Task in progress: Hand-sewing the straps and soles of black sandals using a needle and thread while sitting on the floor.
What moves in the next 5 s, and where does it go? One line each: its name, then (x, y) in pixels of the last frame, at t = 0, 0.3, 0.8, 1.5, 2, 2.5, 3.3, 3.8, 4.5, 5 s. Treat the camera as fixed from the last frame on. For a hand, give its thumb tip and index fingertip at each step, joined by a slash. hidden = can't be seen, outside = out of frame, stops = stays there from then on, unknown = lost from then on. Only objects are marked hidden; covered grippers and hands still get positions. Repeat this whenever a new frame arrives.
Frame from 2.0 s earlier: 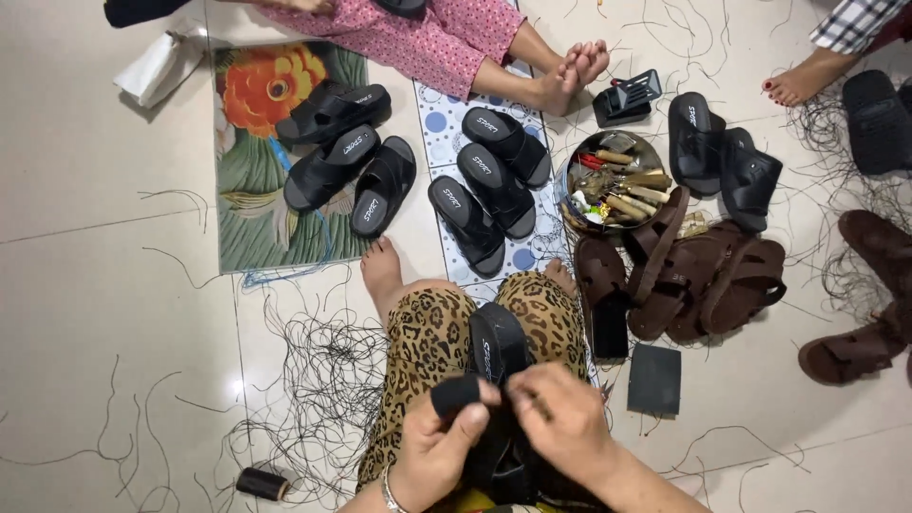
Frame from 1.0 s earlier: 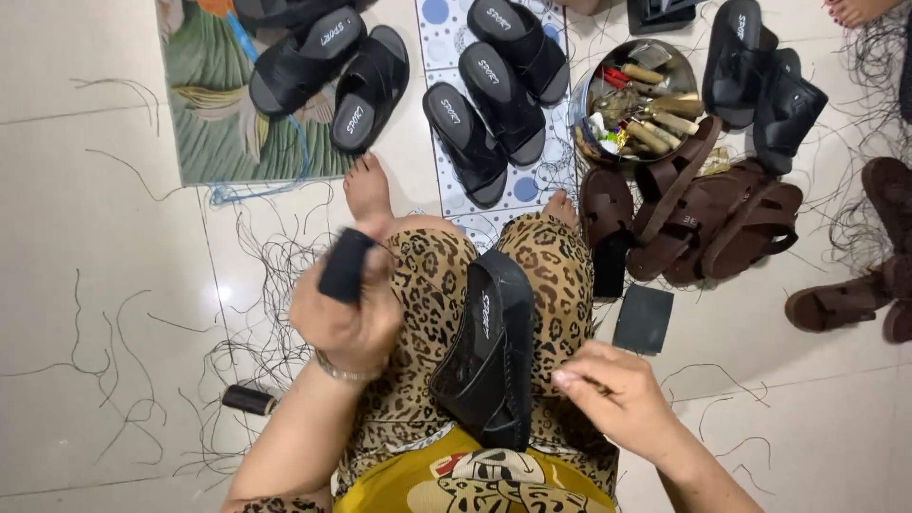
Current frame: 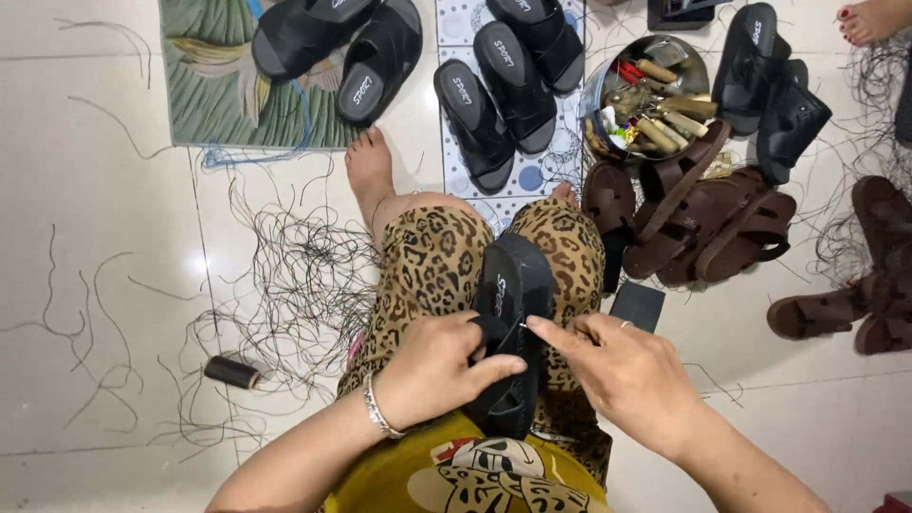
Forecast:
black slide sandal: (510, 335) (511, 327) (507, 336) (502, 336) (502, 336) (506, 329) (502, 329) (512, 330) (515, 318) (518, 316)
wooden-handled sewing awl: (570, 338) (572, 342) (550, 330) (649, 363) (584, 344) (764, 296) (605, 335) (579, 332) (579, 330) (571, 318)
black sewing thread: (519, 339) (519, 337) (496, 328) (573, 335) (512, 312) (620, 310) (478, 297) (518, 328) hidden hidden
left hand: (519, 364)/(466, 365) (524, 354)/(481, 373) (482, 364)/(475, 364) (418, 271)/(420, 253) (460, 311)/(461, 313) (483, 315)/(440, 317) (407, 223)/(413, 275) (520, 365)/(482, 352) (532, 345)/(499, 365) (521, 349)/(498, 365)
right hand: (576, 357)/(536, 323) (602, 371)/(541, 320) (538, 342)/(544, 321) (602, 371)/(618, 385) (572, 322)/(573, 316) (755, 313)/(769, 276) (594, 317)/(586, 320) (579, 352)/(555, 320) (606, 353)/(552, 316) (575, 325)/(550, 313)

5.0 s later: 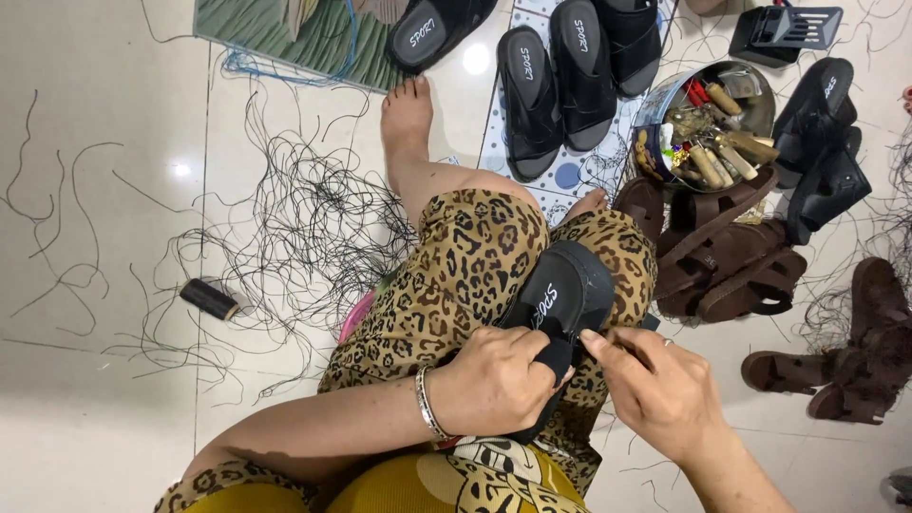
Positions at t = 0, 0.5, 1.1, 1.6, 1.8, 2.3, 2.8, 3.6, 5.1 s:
black slide sandal: (553, 331) (550, 344) (543, 345) (537, 326) (537, 341) (525, 351) (525, 351) (510, 354) (554, 374)
wooden-handled sewing awl: (610, 348) (603, 352) (687, 395) (648, 408) (656, 403) (601, 385) (586, 387) (593, 383) (629, 414)
black sewing thread: hidden (559, 354) hidden hidden hidden hidden hidden hidden (597, 370)
left hand: (555, 368)/(528, 380) (531, 372)/(542, 368) (508, 369)/(478, 355) (541, 403)/(518, 431) (536, 410)/(512, 389) (448, 353)/(438, 378) (432, 414)/(417, 408) (479, 383)/(478, 370) (569, 411)/(556, 356)
right hand: (610, 354)/(591, 338) (595, 358)/(598, 328) (674, 396)/(657, 376) (655, 361)/(645, 374) (665, 353)/(653, 353) (584, 366)/(584, 357) (568, 373)/(566, 367) (564, 380)/(566, 367) (612, 395)/(598, 395)

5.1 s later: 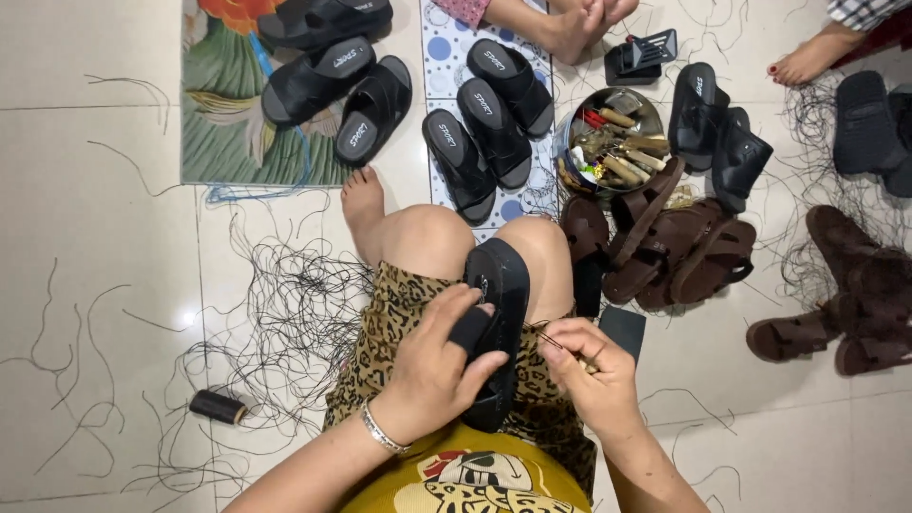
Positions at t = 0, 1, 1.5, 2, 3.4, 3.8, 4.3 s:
wooden-handled sewing awl: (573, 356) (568, 351) (697, 305) (553, 357) (552, 325) (559, 326) (550, 316)
black sewing thread: (536, 328) (527, 325) (590, 309) (433, 240) (464, 266) hidden hidden
left hand: (505, 353)/(482, 311) (459, 319)/(456, 304) (436, 328)/(418, 341) (364, 180)/(412, 189) (448, 253)/(453, 233) (502, 293)/(477, 274) (511, 293)/(483, 272)
right hand: (553, 344)/(544, 350) (540, 344)/(541, 325) (698, 283)/(689, 281) (533, 358)/(525, 344) (555, 341)/(523, 313) (565, 347)/(522, 316) (559, 323)/(520, 304)

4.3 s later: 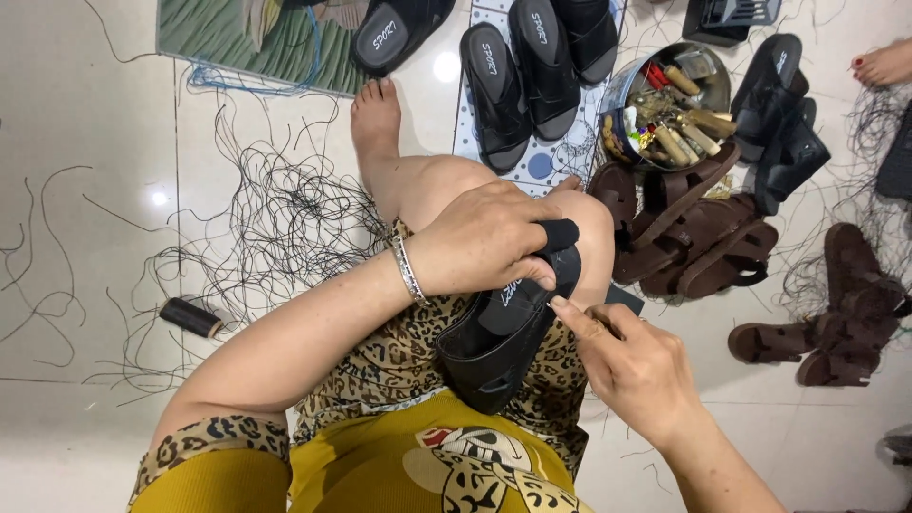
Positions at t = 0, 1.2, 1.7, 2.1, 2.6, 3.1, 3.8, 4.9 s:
wooden-handled sewing awl: (590, 322) (573, 321) (587, 326) (599, 331) (670, 366) (619, 332) (615, 356) (584, 355)
black sewing thread: hidden (531, 306) (534, 305) (556, 310) (585, 317) (590, 325) (573, 324) (548, 328)
left hand: (558, 293)/(525, 257) (520, 316)/(487, 328) (520, 330)/(504, 331) (522, 318)/(494, 322) (520, 309)/(480, 325) (520, 331)/(471, 335) (520, 317)/(469, 322) (512, 283)/(486, 300)
right hand: (594, 328)/(562, 304) (563, 327)/(567, 302) (579, 327)/(565, 308) (606, 355)/(565, 318) (644, 380)/(626, 323) (612, 349)/(618, 304) (587, 347)/(579, 337) (555, 350)/(537, 331)

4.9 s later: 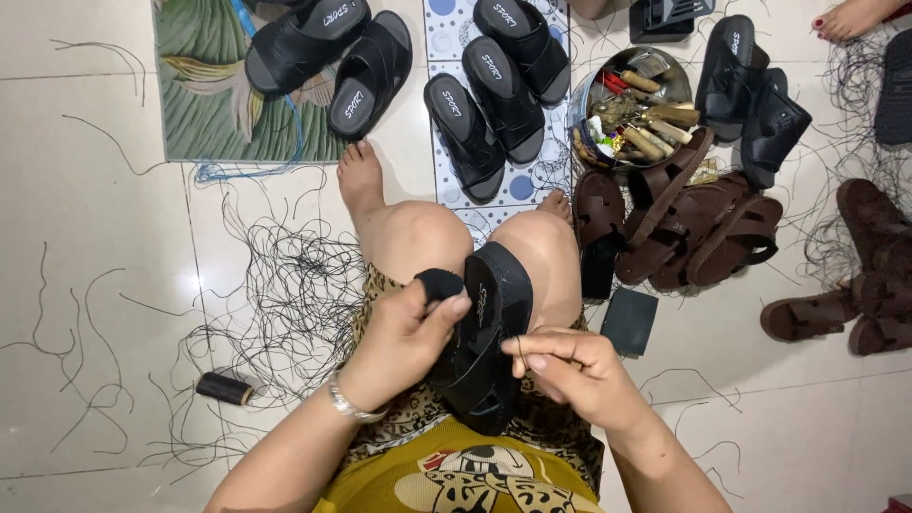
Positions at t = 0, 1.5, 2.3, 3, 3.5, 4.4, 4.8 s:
wooden-handled sewing awl: (553, 362) (559, 337) (558, 325) (550, 316) (557, 310) (546, 322) (542, 319)
black sewing thread: (513, 342) (522, 331) hidden hidden hidden (484, 313) (484, 321)
left hand: (470, 307)/(452, 326) (453, 312)/(469, 299) (487, 297)/(491, 264) (504, 302)/(474, 283) (505, 300)/(480, 277) (485, 312)/(458, 295) (489, 375)/(476, 371)
right hand: (526, 362)/(505, 346) (569, 330)/(554, 355) (568, 351)/(526, 317) (545, 326)/(520, 318) (562, 329)/(523, 311) (528, 333)/(526, 309) (544, 329)/(526, 300)

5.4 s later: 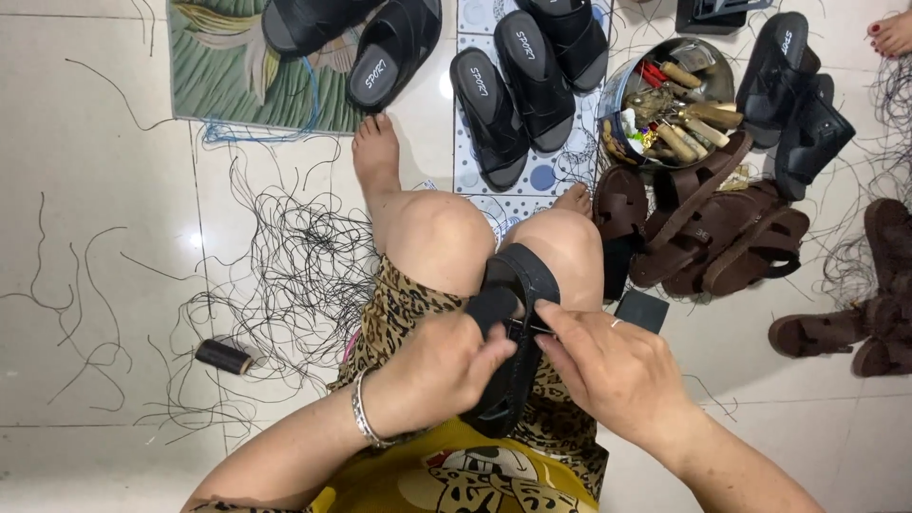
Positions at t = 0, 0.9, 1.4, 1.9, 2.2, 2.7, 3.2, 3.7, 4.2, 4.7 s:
black slide sandal: (507, 342) (506, 341) (500, 340) (500, 340) (500, 340) (500, 340) (500, 340) (508, 322) (445, 346) (484, 312)
wooden-handled sewing awl: (561, 335) (602, 349) (580, 375) (903, 295) (586, 357) (613, 345) (769, 297) (666, 167) (634, 116) (651, 226)
black sewing thread: (516, 322) (557, 341) (539, 354) (686, 313) (461, 265) (448, 269) (389, 289) hidden hidden hidden
left hand: (505, 340)/(484, 344) (535, 345)/(524, 297) (474, 295)/(466, 295) (431, 363)/(379, 375) (370, 261)/(428, 216) (413, 232)/(422, 233) (238, 233)/(231, 251) (506, 348)/(497, 305) (382, 169)/(377, 164) (475, 318)/(467, 308)
right hand: (546, 336)/(544, 305) (586, 343)/(572, 345) (569, 361)/(554, 370) (887, 266)/(906, 254) (567, 358)/(560, 320) (625, 305)/(605, 337) (787, 265)/(807, 205) (662, 171)/(657, 153) (636, 125)/(632, 132) (646, 221)/(642, 225)

